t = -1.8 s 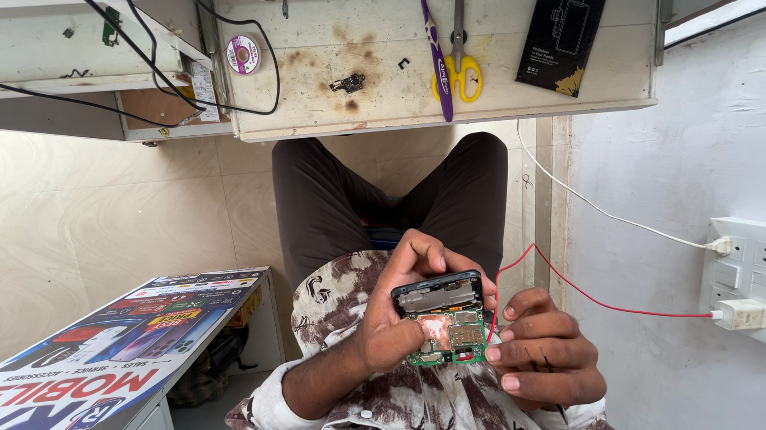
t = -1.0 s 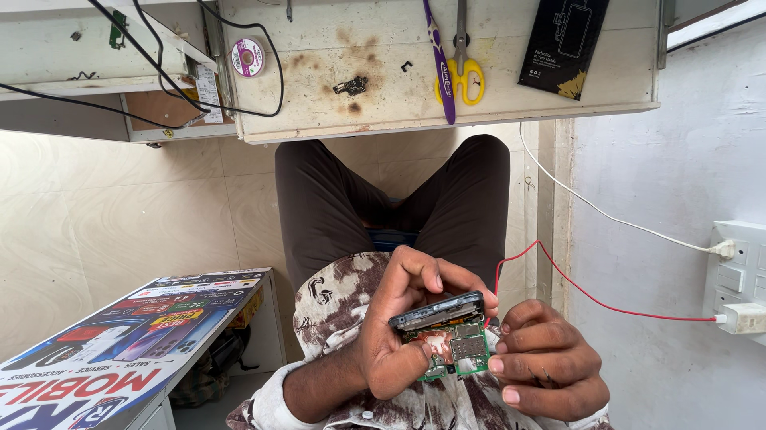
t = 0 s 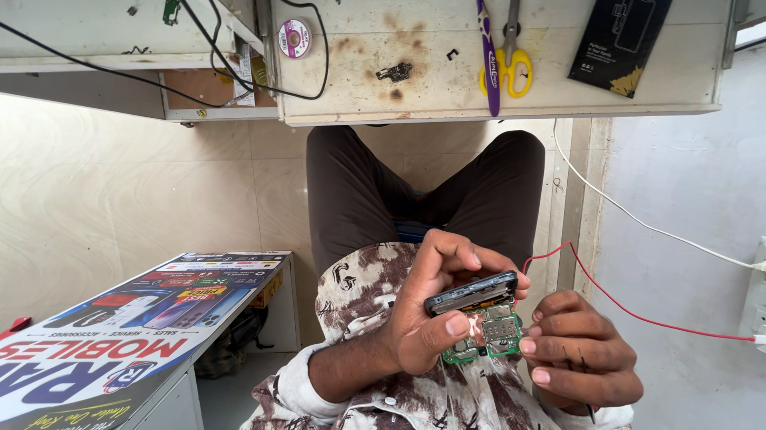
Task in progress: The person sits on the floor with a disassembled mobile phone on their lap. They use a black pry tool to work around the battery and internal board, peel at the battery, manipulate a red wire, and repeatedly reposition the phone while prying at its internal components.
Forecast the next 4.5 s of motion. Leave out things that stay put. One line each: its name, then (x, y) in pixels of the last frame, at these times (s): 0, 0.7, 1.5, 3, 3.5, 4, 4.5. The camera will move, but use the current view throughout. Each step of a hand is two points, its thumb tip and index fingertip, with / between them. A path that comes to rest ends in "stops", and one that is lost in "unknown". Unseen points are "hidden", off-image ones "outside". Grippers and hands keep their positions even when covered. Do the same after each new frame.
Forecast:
disassembled mobile phone: (474, 311) (474, 311) (477, 311) (470, 292) (468, 297) (470, 296) (474, 292)
black tweezers-style pry tool: (586, 376) (585, 377) (585, 375) (549, 332) (539, 317) (551, 304) (561, 275)
left hand: (463, 313)/(473, 266) (441, 308)/(474, 265) (445, 301)/(475, 266) (415, 269)/(471, 244) (439, 277)/(474, 242) (476, 272)/(467, 234) (483, 270)/(471, 233)
right hand: (538, 366)/(543, 369) (535, 366)/(542, 369) (539, 365)/(541, 366) (499, 309)/(505, 309) (487, 283)/(491, 291) (492, 271)/(508, 271) (499, 265)/(528, 250)

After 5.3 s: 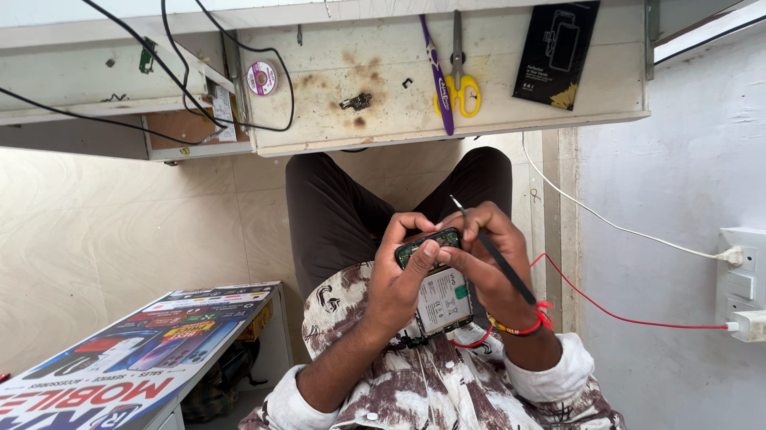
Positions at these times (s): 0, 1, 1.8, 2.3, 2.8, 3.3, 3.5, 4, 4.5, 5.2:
disassembled mobile phone: (437, 287) (459, 275) (470, 245) (464, 236) (458, 231) (469, 234) (470, 237) (463, 240) (465, 235) (457, 213)
black tweezers-style pry tool: (497, 254) (516, 253) (509, 228) (501, 225) (498, 221) (513, 227) (518, 228) (491, 222) (493, 246) (496, 291)
left hand: (433, 246)/(430, 233) (464, 246)/(474, 224) (470, 244)/(481, 223) (466, 234)/(471, 211) (461, 221)/(465, 202) (471, 223)/(476, 205) (473, 221)/(476, 201) (463, 217)/(464, 197) (447, 203)/(456, 177) (416, 205)/(459, 160)
right hand: (442, 254)/(469, 239) (472, 238)/(492, 233) (466, 217)/(460, 207) (460, 208)/(456, 198) (453, 205)/(450, 197) (465, 207)/(461, 202) (465, 209)/(461, 205) (467, 209)/(464, 200) (486, 258)/(490, 233) (457, 249)/(466, 208)

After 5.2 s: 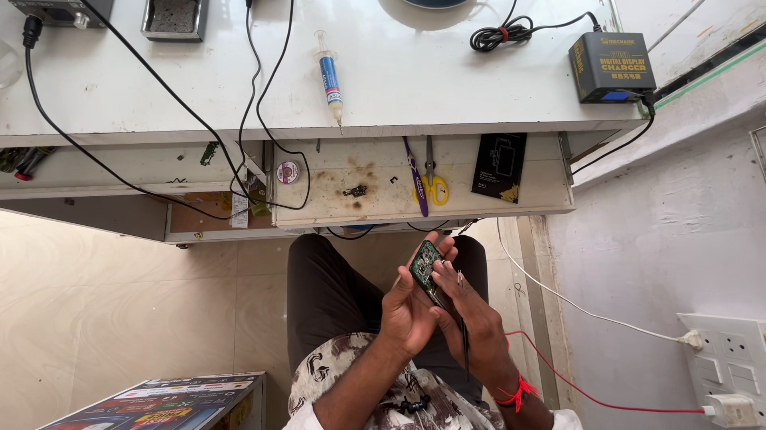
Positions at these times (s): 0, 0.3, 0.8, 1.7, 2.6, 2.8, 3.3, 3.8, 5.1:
disassembled mobile phone: (432, 277) (442, 286) (450, 298) (436, 302) (433, 301) (422, 326) stops
black tweezers-style pry tool: (466, 344) (472, 342) (510, 358) (494, 365) (497, 373) (497, 409) (501, 405) (505, 400) (507, 396)
left hand: (398, 268)/(434, 237) (425, 270)/(443, 243) (425, 260)/(437, 250) (414, 269)/(422, 255) (409, 278)/(418, 264) (398, 302)/(407, 284) (392, 311)/(393, 288) (395, 311)/(391, 290) (400, 311)/(394, 289)
right hand: (433, 308)/(438, 271) (439, 303)/(444, 269) (489, 307)/(474, 283) (455, 330)/(457, 310) (453, 341)/(454, 322) (447, 375)/(451, 353) (448, 373)/(451, 352) (454, 370)/(455, 348) (454, 365)/(454, 346)

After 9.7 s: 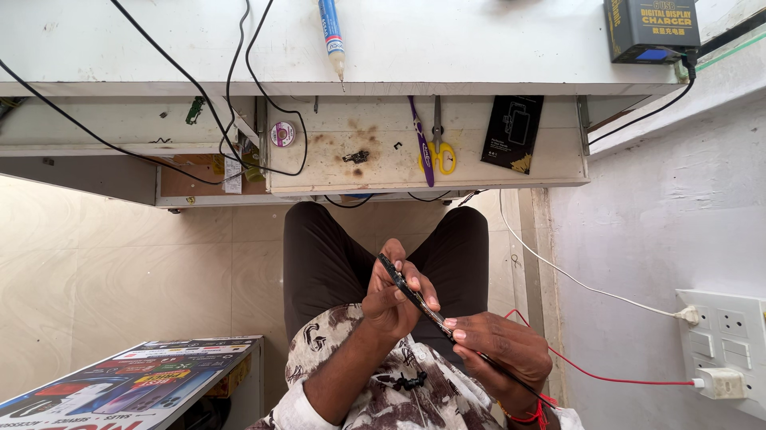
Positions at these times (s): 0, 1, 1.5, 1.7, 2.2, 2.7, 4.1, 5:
black tweezers-style pry tool: (511, 376) (512, 360) (511, 366) (510, 366) (511, 365) (510, 351) (507, 358) (511, 357)
right hand: (459, 347)/(458, 332) (457, 336)/(454, 322) (454, 338)/(453, 325) (455, 338)/(452, 324) (455, 337)/(452, 323) stops

